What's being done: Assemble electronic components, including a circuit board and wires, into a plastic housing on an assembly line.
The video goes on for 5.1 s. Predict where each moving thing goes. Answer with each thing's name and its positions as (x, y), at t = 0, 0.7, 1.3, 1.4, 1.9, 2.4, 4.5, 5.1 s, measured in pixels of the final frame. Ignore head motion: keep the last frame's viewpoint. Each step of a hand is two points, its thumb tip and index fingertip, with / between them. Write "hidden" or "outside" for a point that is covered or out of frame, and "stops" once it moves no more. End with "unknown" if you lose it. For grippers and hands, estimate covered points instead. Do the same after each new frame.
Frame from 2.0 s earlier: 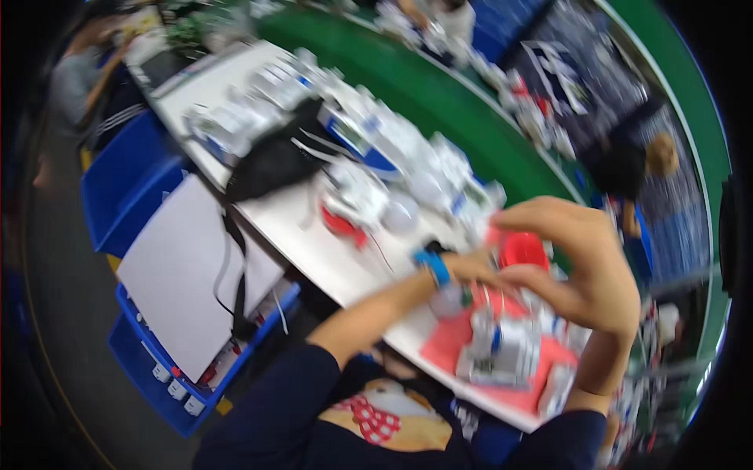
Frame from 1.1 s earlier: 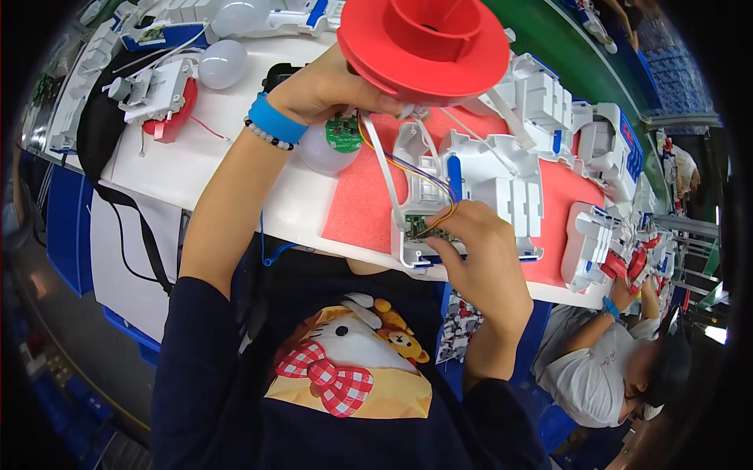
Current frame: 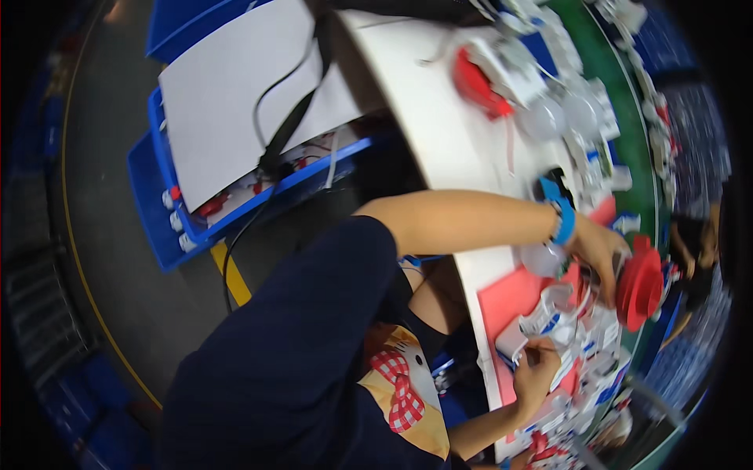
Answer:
red round lens assembly with white base and wires: (635, 286) (617, 307) (613, 301) (619, 301) (621, 290) (629, 273) (622, 305) (625, 305)
left hand: (608, 307)/(620, 296) (575, 324)/(591, 315) (568, 323)/(588, 313) (574, 324)/(592, 312) (576, 315)/(600, 294) (600, 290)/(633, 265) (572, 318)/(605, 289) (578, 317)/(611, 285)
right hand: (519, 349)/(523, 345) (494, 348)/(498, 341) (495, 352)/(500, 340) (498, 354)/(502, 341) (492, 345)/(502, 333) (523, 333)/(532, 320) (490, 337)/(505, 327) (495, 340)/(509, 329)

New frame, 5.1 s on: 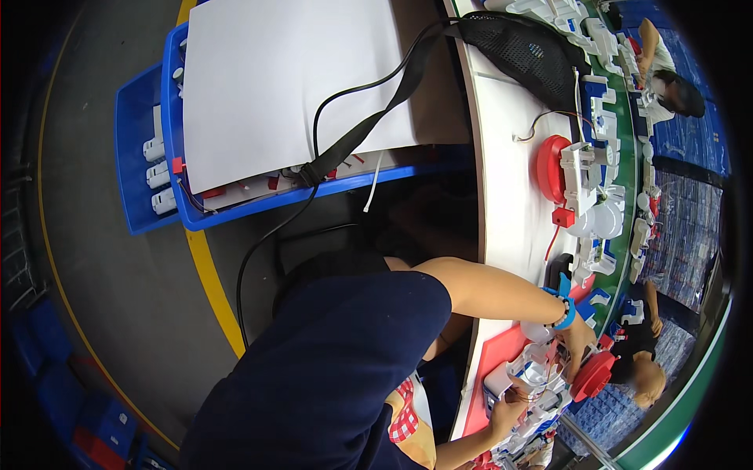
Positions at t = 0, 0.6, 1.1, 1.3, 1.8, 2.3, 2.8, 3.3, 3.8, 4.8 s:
red round lens assembly with white base and wires: (591, 375) (589, 377) (583, 364) (581, 362) (557, 341) (567, 317) (591, 301) (562, 313) (556, 307) (556, 307)
white and blue plastic housing with circuit board: (527, 384) (527, 384) (527, 384) (527, 384) (527, 384) (527, 384) (539, 389) (535, 396) (520, 400) (490, 396)
left hand: (564, 382)/(583, 358) (563, 383)/(580, 362) (569, 372)/(587, 351) (575, 367)/(594, 353) (565, 360)/(589, 356) (570, 362)/(595, 350) (597, 368)/(613, 343) (577, 367)/(595, 333) (541, 407)/(552, 394) (496, 404)/(506, 383)
right hand: (498, 386)/(509, 378) (496, 385)/(506, 381) (505, 383)/(511, 375) (518, 378)/(525, 373) (528, 378)/(531, 375) (534, 386)/(536, 384) (516, 416)/(531, 412) (517, 419)/(526, 416) (508, 418)/(513, 414) (478, 408)/(478, 398)

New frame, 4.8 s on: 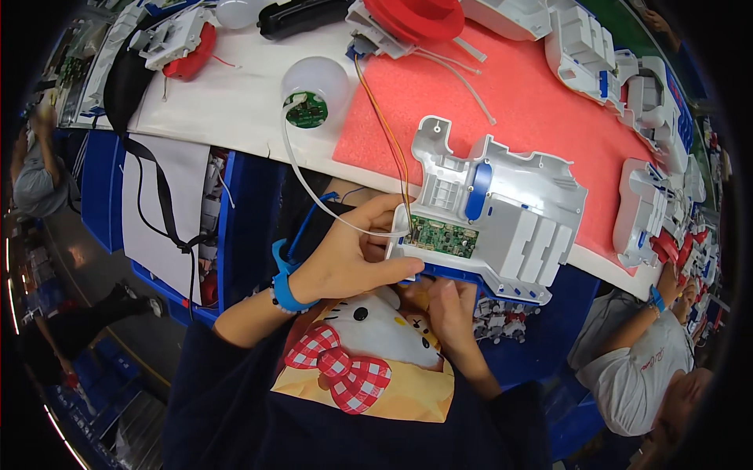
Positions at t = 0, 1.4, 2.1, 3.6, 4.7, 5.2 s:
white and blue plastic housing with circuit board: (488, 221) (489, 257) (481, 278) (527, 189) (545, 169) (517, 162)
left hand: (413, 257)/(417, 200) (384, 238)/(388, 191) (382, 235)/(387, 215) (517, 168)/(517, 145) (565, 149)/(568, 111) (511, 118)/(516, 82)
right hand: (434, 275)/(428, 256) (395, 254)/(428, 213) (424, 232)/(476, 217) (545, 229)/(509, 226) (606, 302)/(603, 288) (648, 312)/(657, 307)

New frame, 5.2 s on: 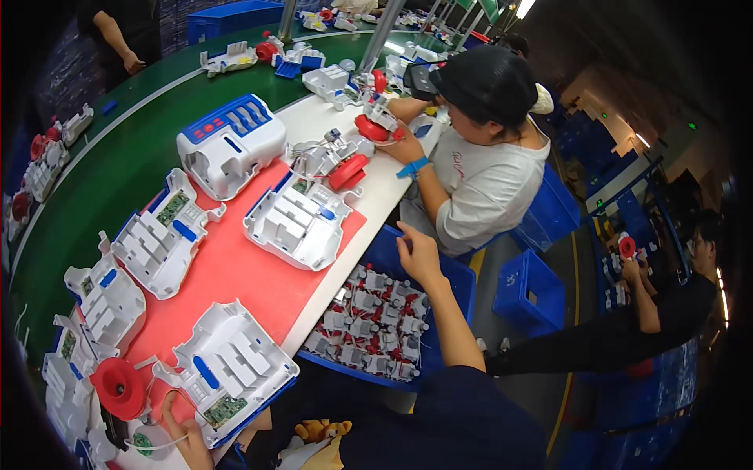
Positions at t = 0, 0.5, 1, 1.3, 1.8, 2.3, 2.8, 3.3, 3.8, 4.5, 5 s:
red round lens assembly with white base and wires: (120, 389) (120, 389) (120, 389) (120, 389) (120, 389) (120, 389) (120, 389) (120, 389) (120, 389) (120, 389) (134, 395)
white and blue plastic housing with circuit board: (229, 370) (230, 370) (228, 370) (229, 368) (224, 372) (216, 382) (212, 421) (210, 411) (211, 412) (213, 413) (231, 425)
white bulb with green board and white cable: (149, 441) (149, 441) (149, 441) (149, 441) (149, 441) (149, 441) (149, 441) (159, 459) (169, 468) outside outside
left hand: (189, 419)/(168, 399) (190, 419)/(163, 399) (188, 415)/(168, 397) (186, 417)/(174, 398) (185, 422)/(173, 401) (183, 441)/(167, 417) (183, 467)/(167, 452) outside outside outside outside
right hand: (401, 239)/(401, 222) (457, 224)/(469, 210) (421, 268)/(431, 260) (361, 333)/(369, 331) (489, 235)/(498, 224) (382, 211)/(379, 195) (210, 434)/(186, 427) (224, 453)/(196, 437) (230, 451)/(198, 438) (233, 454)/(209, 444) outside/(92, 446)

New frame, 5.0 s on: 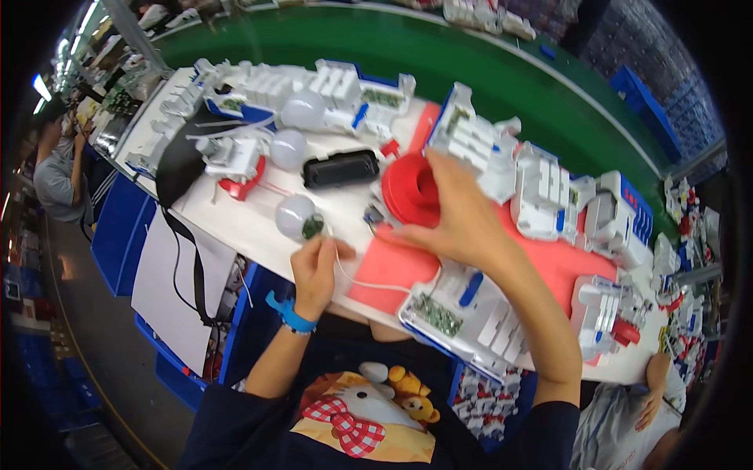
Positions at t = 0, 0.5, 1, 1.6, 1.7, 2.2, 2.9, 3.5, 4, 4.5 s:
red round lens assembly with white base and wires: (409, 192) (426, 176) (358, 166) (439, 224) (453, 224) (394, 164) (318, 152) (303, 123) (318, 127) (327, 141)
white and blue plastic housing with circuit board: (467, 310) (467, 310) (473, 322) (434, 288) (435, 273) stops
white bulb with green board and white cable: (299, 217) (301, 235) (342, 314) stops
left hand: (331, 238)/(346, 250) (306, 281)/(319, 304) (433, 329)/(424, 290) (372, 311)/(359, 278) (356, 332)/(347, 296) (350, 297)/(283, 150) (284, 232)/(313, 165) (263, 211)/(306, 146) (286, 215)/(320, 150) (304, 229)/(322, 162)
right hand: (411, 228)/(437, 154) (395, 218)/(427, 112) (372, 222)/(346, 103) (406, 281)/(393, 272) (412, 278)/(419, 270) (348, 265)/(341, 111) (424, 286)/(424, 280) (395, 307)/(392, 305) (397, 307)/(399, 302) (396, 305)/(400, 301)

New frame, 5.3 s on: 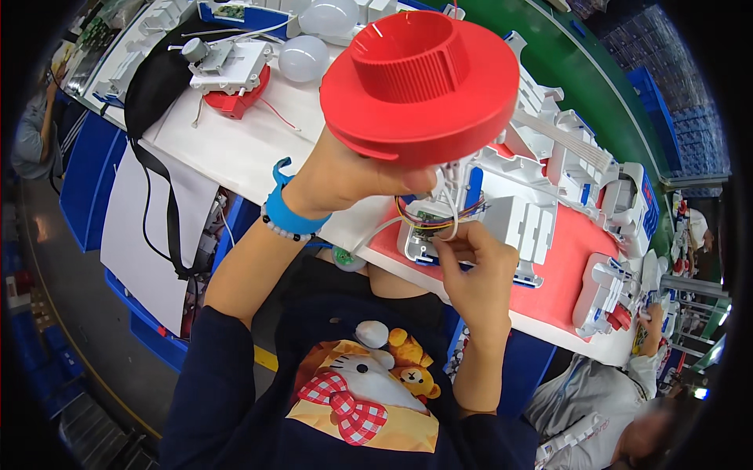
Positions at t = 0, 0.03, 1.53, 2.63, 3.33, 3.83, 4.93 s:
red round lens assembly with white base and wires: (419, 92) (416, 89) (449, 116) (463, 131) (452, 154) (429, 158) (416, 188)
left hand: (425, 187)/(423, 95) (420, 184)/(417, 94) (428, 244)/(450, 80) (423, 230)/(461, 92) (391, 228)/(461, 91) (355, 202)/(406, 83) (374, 234)/(420, 130)
right hand: (443, 240)/(449, 237) (442, 239)/(448, 236) (587, 228)/(575, 226) (471, 235)/(472, 224) (506, 225)/(480, 242) (474, 243)/(473, 239) (453, 228)/(454, 226)

